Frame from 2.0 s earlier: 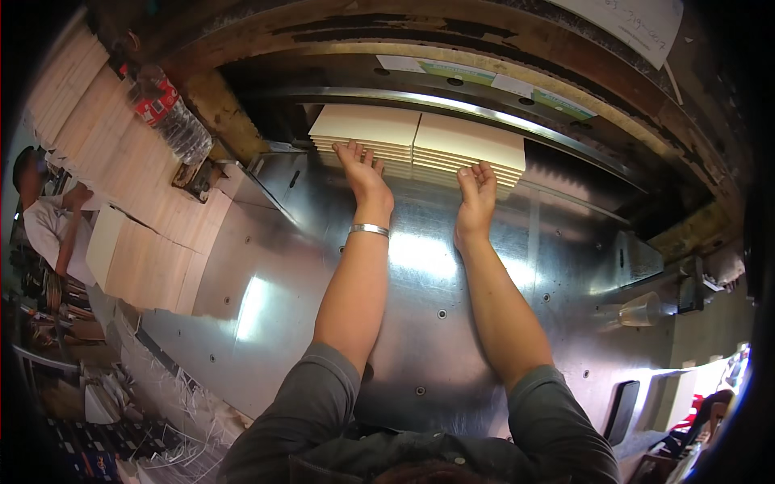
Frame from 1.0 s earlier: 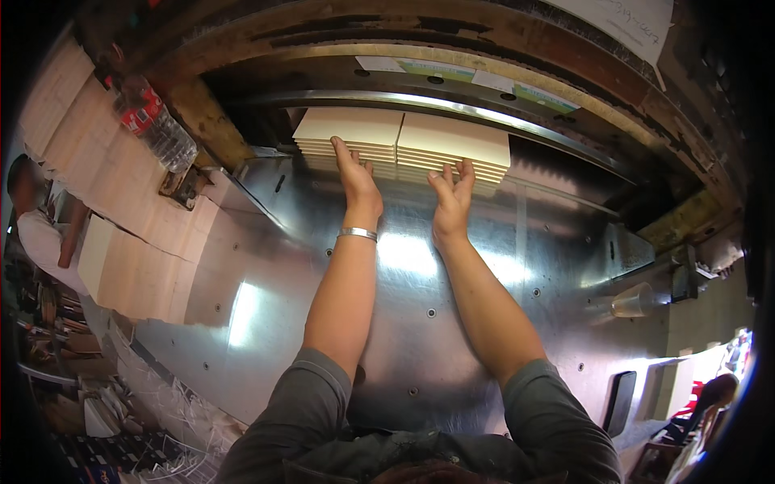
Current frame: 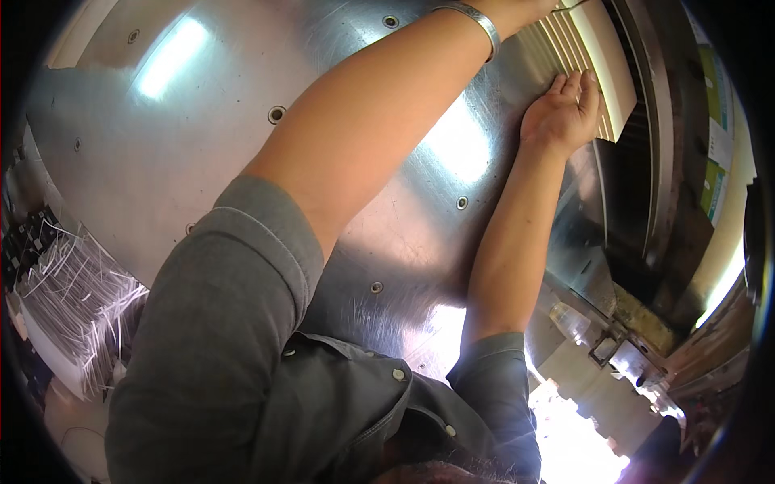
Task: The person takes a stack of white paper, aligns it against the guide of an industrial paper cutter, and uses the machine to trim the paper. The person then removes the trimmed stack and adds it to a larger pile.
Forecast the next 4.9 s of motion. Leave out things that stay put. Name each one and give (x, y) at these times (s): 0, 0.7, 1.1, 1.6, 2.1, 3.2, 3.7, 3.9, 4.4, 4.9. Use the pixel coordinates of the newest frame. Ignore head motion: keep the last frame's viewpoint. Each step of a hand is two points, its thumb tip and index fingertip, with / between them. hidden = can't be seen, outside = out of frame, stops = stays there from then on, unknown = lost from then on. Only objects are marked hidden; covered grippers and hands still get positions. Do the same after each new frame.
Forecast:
stack of white paper: (559, 4) outside outside outside outside outside outside stops
stack of white paper: (593, 67) (597, 67) (601, 68) (579, 60) (578, 60) (579, 63) (585, 57) stops
stack of white paper: hidden hidden hidden hidden hidden (526, 399) (526, 399) (526, 399) (519, 392) (485, 407)
left hand: outside outside outside outside outside outside (427, 89)/(457, 36) (405, 140)/(439, 79) (405, 150)/(432, 84) (404, 153)/(435, 95)
right hand: (588, 76)/(596, 80) (594, 79)/(599, 77) (589, 77)/(598, 80) (568, 68)/(590, 85) (562, 62)/(587, 86) (510, 63)/(576, 87) (508, 379)/(527, 392) (513, 395)/(500, 416) (502, 392)/(488, 405) (476, 413)/(469, 409)

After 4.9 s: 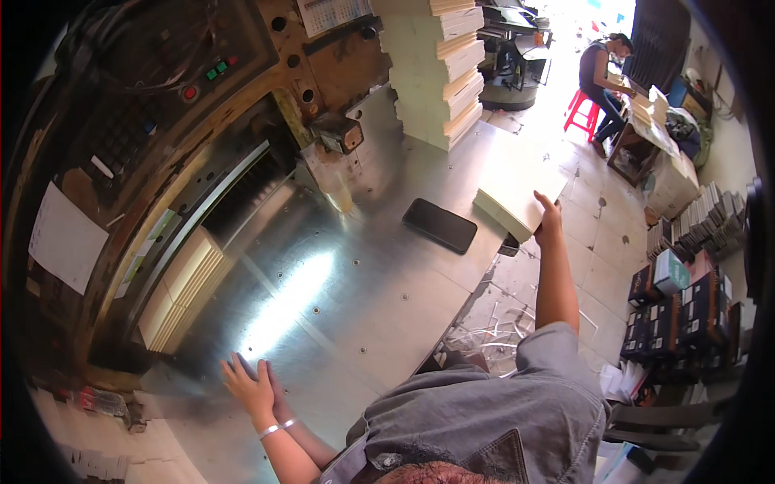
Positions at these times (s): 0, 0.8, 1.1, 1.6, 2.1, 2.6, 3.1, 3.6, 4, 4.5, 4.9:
stack of white paper: (518, 191) (298, 358) (294, 378) (309, 348) (303, 360) (310, 368) (313, 373) stops
left hand: (261, 365)/(232, 355) (324, 390)/(249, 371) (321, 399)/(262, 386) (323, 387)/(273, 377) (309, 406)/(260, 391) (325, 405)/(270, 390) (321, 405)/(303, 396) (323, 405)/(305, 394) (323, 406)/(306, 397) (317, 417)/(285, 405) (319, 418)/(288, 406)
right hand: (536, 194)/(550, 193) (351, 335)/(279, 341) (321, 355)/(257, 371) (348, 344)/(319, 298) (345, 352)/(330, 330) (354, 355)/(336, 336) (357, 363)/(340, 346) (357, 361)/(339, 343) (358, 362)/(342, 346) (365, 350)/(348, 331) (365, 349)/(347, 328)

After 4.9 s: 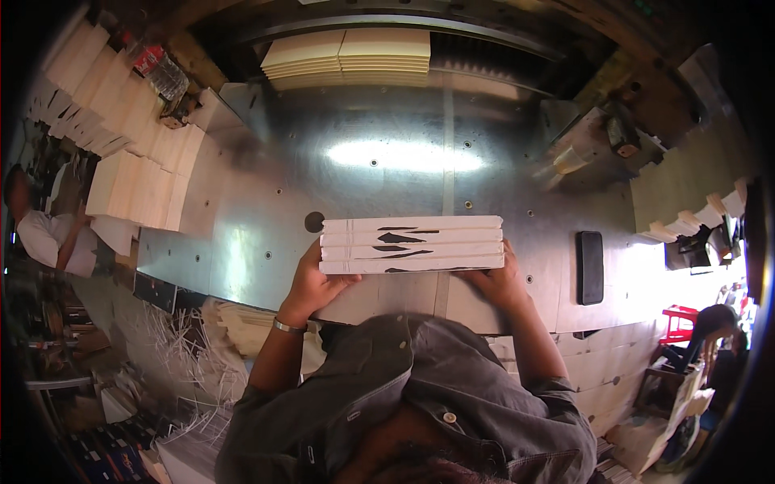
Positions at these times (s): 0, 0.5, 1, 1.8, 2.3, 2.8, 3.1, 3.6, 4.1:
stack of white paper: (412, 244) (419, 228) (484, 198) (505, 200) (506, 178) (493, 94) (486, 72) (478, 68) (467, 66)
left hand: (362, 278)/(348, 240) (366, 264)/(357, 229) (440, 197)/(431, 205) (473, 199)/(461, 207) (450, 167)/(456, 182) (433, 164)/(418, 138) (436, 168)/(419, 142) (435, 169)/(421, 146) (425, 170)/(416, 147)
right hand: (460, 272)/(470, 243) (472, 269)/(484, 237) (534, 225)/(526, 227) (517, 235)/(546, 250) (518, 213)/(555, 223) (501, 113)/(535, 122) (490, 86)/(521, 92) (484, 71)/(512, 80) (466, 73)/(498, 82)

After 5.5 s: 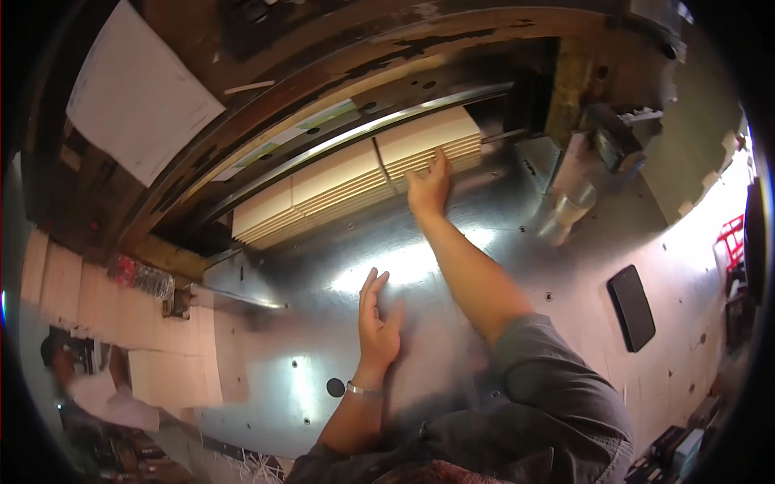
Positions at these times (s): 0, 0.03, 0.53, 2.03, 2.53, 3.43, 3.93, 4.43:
left hand: (400, 300)/(389, 274) (394, 297)/(384, 271) (315, 209)/(330, 196) unknown

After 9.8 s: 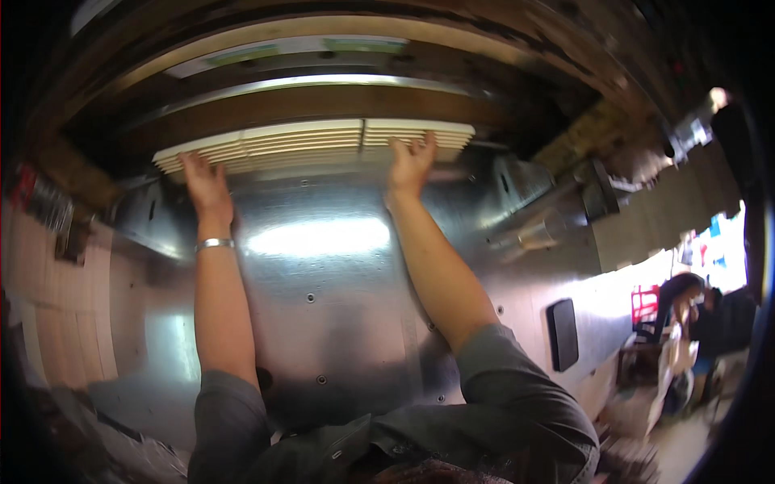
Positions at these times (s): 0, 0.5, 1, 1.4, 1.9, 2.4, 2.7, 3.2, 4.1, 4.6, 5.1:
stack of white paper: (418, 137) (418, 140) (424, 136) (424, 137) (436, 143) (412, 151) stops
right hand: (393, 139)/(430, 130) (394, 142)/(429, 132) (390, 141)/(428, 130) (375, 141)/(419, 129) (382, 163)/(419, 136) (451, 371)/(452, 357) (457, 402)/(455, 379) (468, 417)/(464, 391) (471, 425)/(465, 401) (468, 424)/(465, 400) (469, 425)/(462, 408)

